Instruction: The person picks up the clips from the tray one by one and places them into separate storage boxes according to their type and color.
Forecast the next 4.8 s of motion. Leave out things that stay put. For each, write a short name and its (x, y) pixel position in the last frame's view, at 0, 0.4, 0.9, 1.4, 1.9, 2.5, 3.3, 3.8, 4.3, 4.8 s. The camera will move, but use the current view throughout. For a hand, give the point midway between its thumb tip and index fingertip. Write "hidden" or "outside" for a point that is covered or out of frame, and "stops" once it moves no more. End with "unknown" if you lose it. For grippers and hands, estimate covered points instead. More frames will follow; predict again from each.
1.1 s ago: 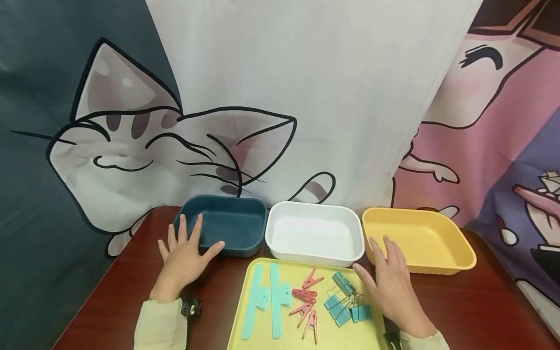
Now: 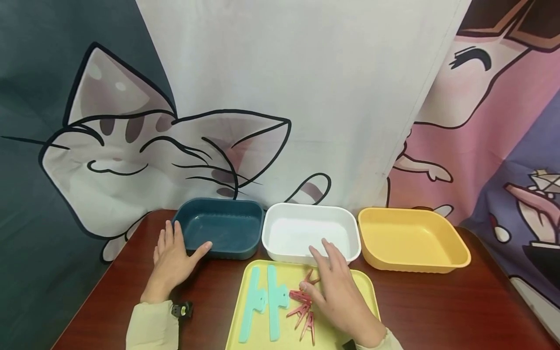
mint green bag sealing clip: (252, 302) (252, 302) (252, 302) (252, 302) (252, 302) (250, 301) (247, 300) (242, 295) (238, 284) (241, 265)
right hand: (305, 267) (283, 276) (261, 284) (255, 295) (253, 302) (253, 304) (250, 302) (245, 296) (240, 285) (243, 267)

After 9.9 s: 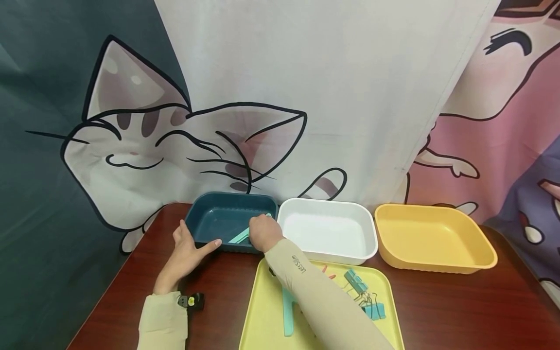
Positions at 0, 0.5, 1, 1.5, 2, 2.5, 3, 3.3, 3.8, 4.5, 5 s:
right hand: (253, 232) (253, 231) (252, 228) (252, 230) (254, 237) (260, 250) (267, 266) (270, 273) (280, 286) (288, 292) (288, 289)

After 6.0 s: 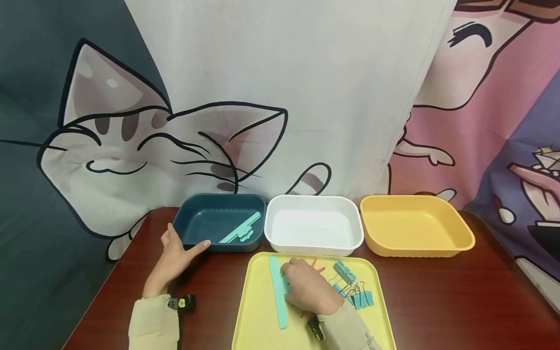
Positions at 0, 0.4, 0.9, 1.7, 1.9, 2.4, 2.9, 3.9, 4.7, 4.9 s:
mint green bag sealing clip: (279, 291) (279, 289) (274, 287) (265, 289) (264, 288) (260, 283) (257, 277) (243, 259) (241, 241) (239, 239)
right hand: (286, 287) (286, 287) (279, 285) (269, 286) (268, 286) (265, 282) (261, 276) (248, 258) (245, 244) (243, 241)

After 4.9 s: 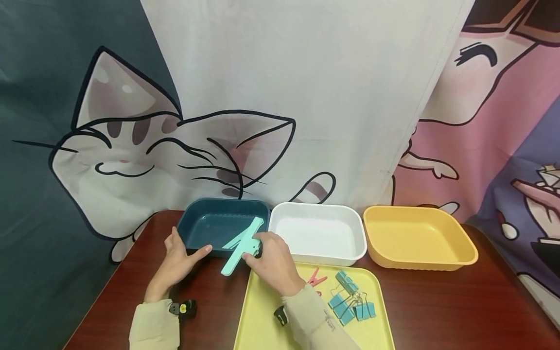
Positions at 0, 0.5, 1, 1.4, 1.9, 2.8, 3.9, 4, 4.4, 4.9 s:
mint green bag sealing clip: (244, 245) (242, 237) (238, 232) (237, 229) (238, 225) (233, 227) (228, 229) stops
right hand: (247, 247) (245, 240) (241, 234) (241, 229) (240, 229) (234, 237) stops

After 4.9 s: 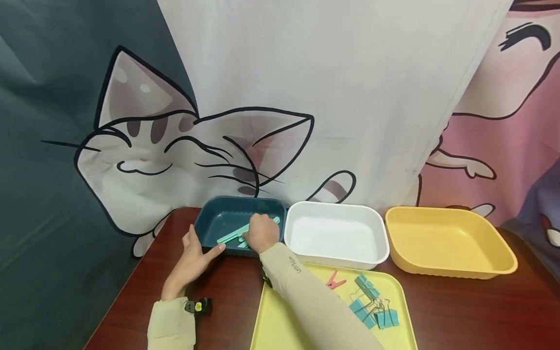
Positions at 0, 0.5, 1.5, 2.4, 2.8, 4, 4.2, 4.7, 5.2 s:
left hand: (205, 237) (204, 237) (204, 230) (228, 222) (248, 223) unknown
right hand: (246, 234) (248, 224) (260, 222) (279, 235) (290, 244) (315, 281) (317, 288) (326, 304) (329, 308)

